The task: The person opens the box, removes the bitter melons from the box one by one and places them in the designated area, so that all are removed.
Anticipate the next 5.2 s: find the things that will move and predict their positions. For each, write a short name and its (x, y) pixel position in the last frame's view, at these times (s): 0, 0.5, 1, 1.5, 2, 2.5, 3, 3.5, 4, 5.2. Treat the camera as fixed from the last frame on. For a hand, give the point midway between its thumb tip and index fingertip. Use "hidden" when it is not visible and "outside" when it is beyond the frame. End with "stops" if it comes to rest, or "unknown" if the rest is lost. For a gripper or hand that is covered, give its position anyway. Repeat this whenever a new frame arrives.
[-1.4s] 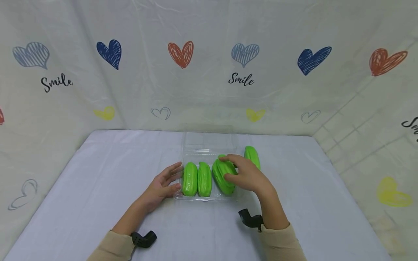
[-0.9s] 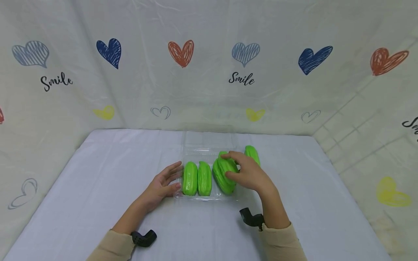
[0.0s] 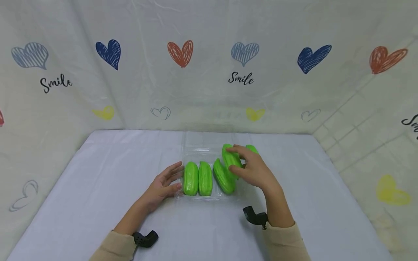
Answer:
green bitter melon: (232, 160) (235, 153) (240, 154) (246, 152) (256, 151) (264, 151) (268, 150) (269, 152) (269, 152) (269, 156)
right hand: (234, 159) (238, 152) (243, 153) (249, 150) (259, 148) (266, 147) (271, 147) (273, 148) (273, 147) (272, 151)

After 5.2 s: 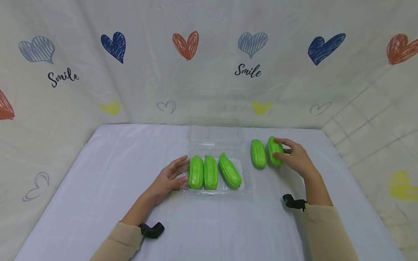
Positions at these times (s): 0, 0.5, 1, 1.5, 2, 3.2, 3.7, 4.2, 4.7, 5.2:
right hand: (280, 146) (278, 149) (279, 149) (279, 148) (267, 148) (228, 165) (225, 167) (224, 168) stops

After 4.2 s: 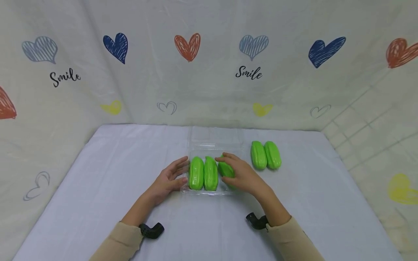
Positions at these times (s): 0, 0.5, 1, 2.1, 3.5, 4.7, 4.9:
green bitter melon: (229, 173) (227, 172) (227, 172) (230, 167) (238, 162) (249, 156) (254, 156)
right hand: (224, 170) (224, 172) (223, 172) (229, 167) (237, 163) (249, 157) (253, 155)

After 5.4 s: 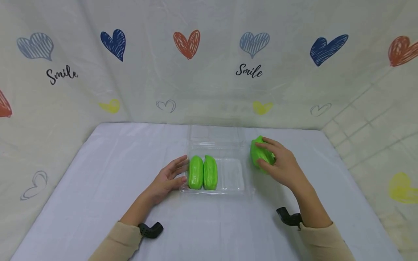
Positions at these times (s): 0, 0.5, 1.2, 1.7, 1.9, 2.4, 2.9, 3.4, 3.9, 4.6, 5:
green bitter melon: (265, 154) (273, 154) (281, 151) (286, 150) (287, 150) (290, 150) (290, 151) (289, 151) stops
right hand: (263, 153) (271, 152) (281, 148) (285, 147) (287, 147) (291, 146) (292, 147) (291, 147) stops

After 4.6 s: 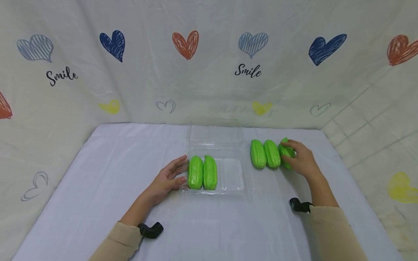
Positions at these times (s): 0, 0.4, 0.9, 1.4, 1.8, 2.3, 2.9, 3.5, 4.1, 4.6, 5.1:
right hand: (289, 150) (289, 149) (281, 145) (258, 145) (243, 148) (227, 152) (218, 157) (213, 161) (209, 167) (207, 170) (206, 171)

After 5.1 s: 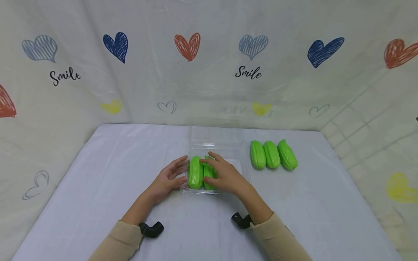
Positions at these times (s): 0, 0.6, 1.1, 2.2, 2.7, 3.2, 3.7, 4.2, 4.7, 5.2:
green bitter melon: (210, 173) (210, 173) (212, 171) (220, 168) (225, 167) (231, 166) (236, 165) (243, 166) (253, 167) (261, 170)
right hand: (207, 171) (207, 171) (210, 169) (219, 165) (224, 166) (230, 164) (236, 164) (243, 165) (253, 165) (261, 168)

